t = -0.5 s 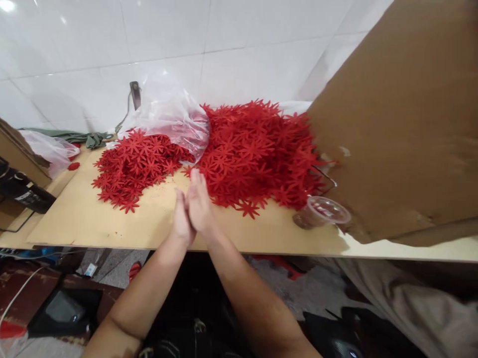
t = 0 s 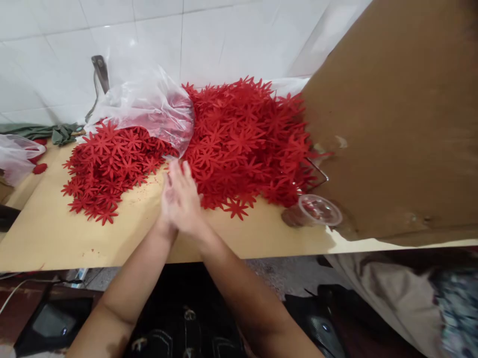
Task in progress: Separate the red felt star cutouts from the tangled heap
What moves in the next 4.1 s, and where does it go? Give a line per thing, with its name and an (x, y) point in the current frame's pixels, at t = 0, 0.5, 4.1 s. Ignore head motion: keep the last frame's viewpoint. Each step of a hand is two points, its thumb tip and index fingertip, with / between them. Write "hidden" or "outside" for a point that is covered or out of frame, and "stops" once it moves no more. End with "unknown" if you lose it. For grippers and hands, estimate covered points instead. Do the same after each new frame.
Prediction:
right hand: (171, 183)/(173, 159) (172, 175)/(173, 152) (149, 235)/(145, 226)

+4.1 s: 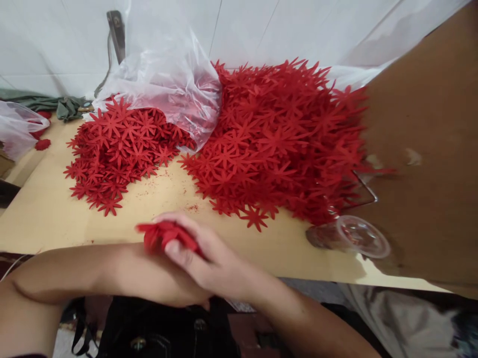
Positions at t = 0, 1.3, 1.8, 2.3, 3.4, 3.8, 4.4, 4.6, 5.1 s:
small stack of red felt star cutouts: (169, 237) (203, 194) (212, 188) (219, 189) (229, 192) (227, 197) (225, 194) (211, 189) (211, 191)
right hand: (161, 250)/(153, 232) (192, 203)/(198, 189) (214, 188)/(213, 183) (225, 185)/(224, 182) (240, 188)/(240, 191) (238, 189)/(234, 187) (242, 186)/(238, 192) (260, 179)/(248, 176) (254, 181)/(254, 179)

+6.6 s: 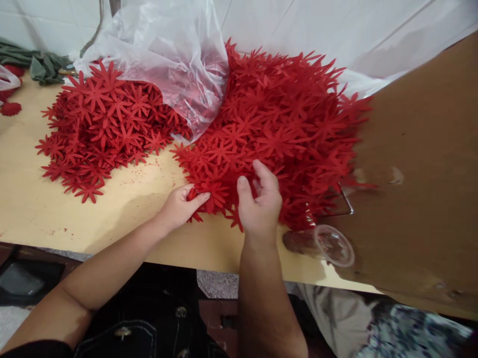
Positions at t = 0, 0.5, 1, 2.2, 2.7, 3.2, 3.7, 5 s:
small stack of red felt star cutouts: (207, 198) (201, 202) (208, 201) (202, 205) (201, 203) (214, 205) (215, 190) (212, 179)
left hand: (213, 195)/(209, 196) (212, 195)/(200, 202) (216, 198)/(211, 192) (211, 198)/(210, 198) (209, 193)/(210, 191) (223, 195)/(220, 195) (213, 184)/(209, 186) (216, 171)/(214, 170)
right hand: (239, 181)/(247, 165) (248, 176)/(241, 189) (222, 184)/(222, 188) (234, 183)/(233, 189) (243, 180)/(241, 193) (231, 185)/(230, 200) (281, 179)/(265, 191) (260, 179)/(266, 168)

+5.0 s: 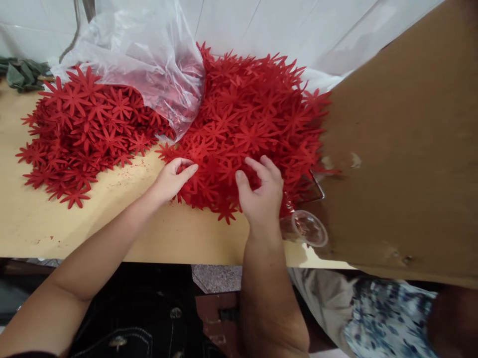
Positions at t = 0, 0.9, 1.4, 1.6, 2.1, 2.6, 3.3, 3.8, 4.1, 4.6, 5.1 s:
small stack of red felt star cutouts: (194, 177) (187, 185) (197, 182) (193, 183) (190, 171) (199, 184) (197, 171) (202, 161) (210, 162) (213, 172) hidden
left hand: (197, 168)/(196, 168) (187, 170)/(190, 170) (189, 167)/(193, 175) (192, 168)/(197, 176) (191, 168)/(190, 169) (193, 162)/(197, 171) (197, 171)/(201, 174) (208, 171)/(208, 172) (215, 171)/(215, 167) (220, 172)/(220, 171) (231, 183)/(231, 191)
right hand: (237, 173)/(242, 163) (218, 174)/(232, 157) (207, 177)/(204, 188) (213, 174)/(220, 197) (226, 174)/(232, 172) (198, 187)/(195, 187) (232, 178)/(230, 189) (252, 167)/(251, 181) (243, 170)/(259, 156) (246, 174)/(258, 156) (236, 177)/(242, 163)

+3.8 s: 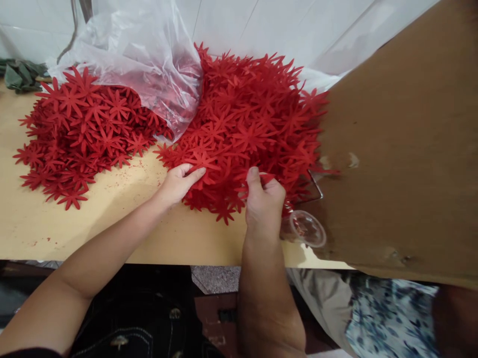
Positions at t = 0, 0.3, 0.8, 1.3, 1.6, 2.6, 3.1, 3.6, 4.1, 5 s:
small stack of red felt star cutouts: (200, 162) (207, 163) (211, 173) hidden hidden hidden hidden hidden hidden hidden
loose clump of red felt star cutouts: hidden hidden hidden hidden hidden (196, 181) (205, 170) hidden hidden hidden
left hand: (206, 171)/(205, 173) (213, 172)/(213, 167) (218, 173)/(218, 172) (229, 184)/(229, 192) (234, 189)/(234, 190) (176, 185)/(171, 160) (198, 187)/(204, 177) (200, 182)/(199, 159) (201, 187)/(204, 168) (199, 181)/(204, 166)
right hand: (250, 168)/(249, 182) (241, 170)/(257, 157) (243, 175)/(255, 157) (233, 178)/(240, 164) (253, 166)/(253, 167) (191, 195)/(222, 166) (199, 185)/(219, 158) unknown

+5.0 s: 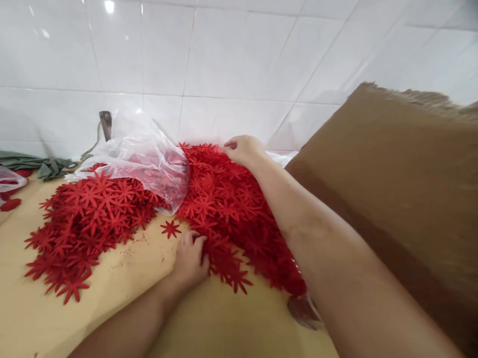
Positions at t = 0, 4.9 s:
left hand: (204, 256)/(207, 238) outside/(101, 314)
right hand: (226, 148)/(225, 147) outside/(111, 287)

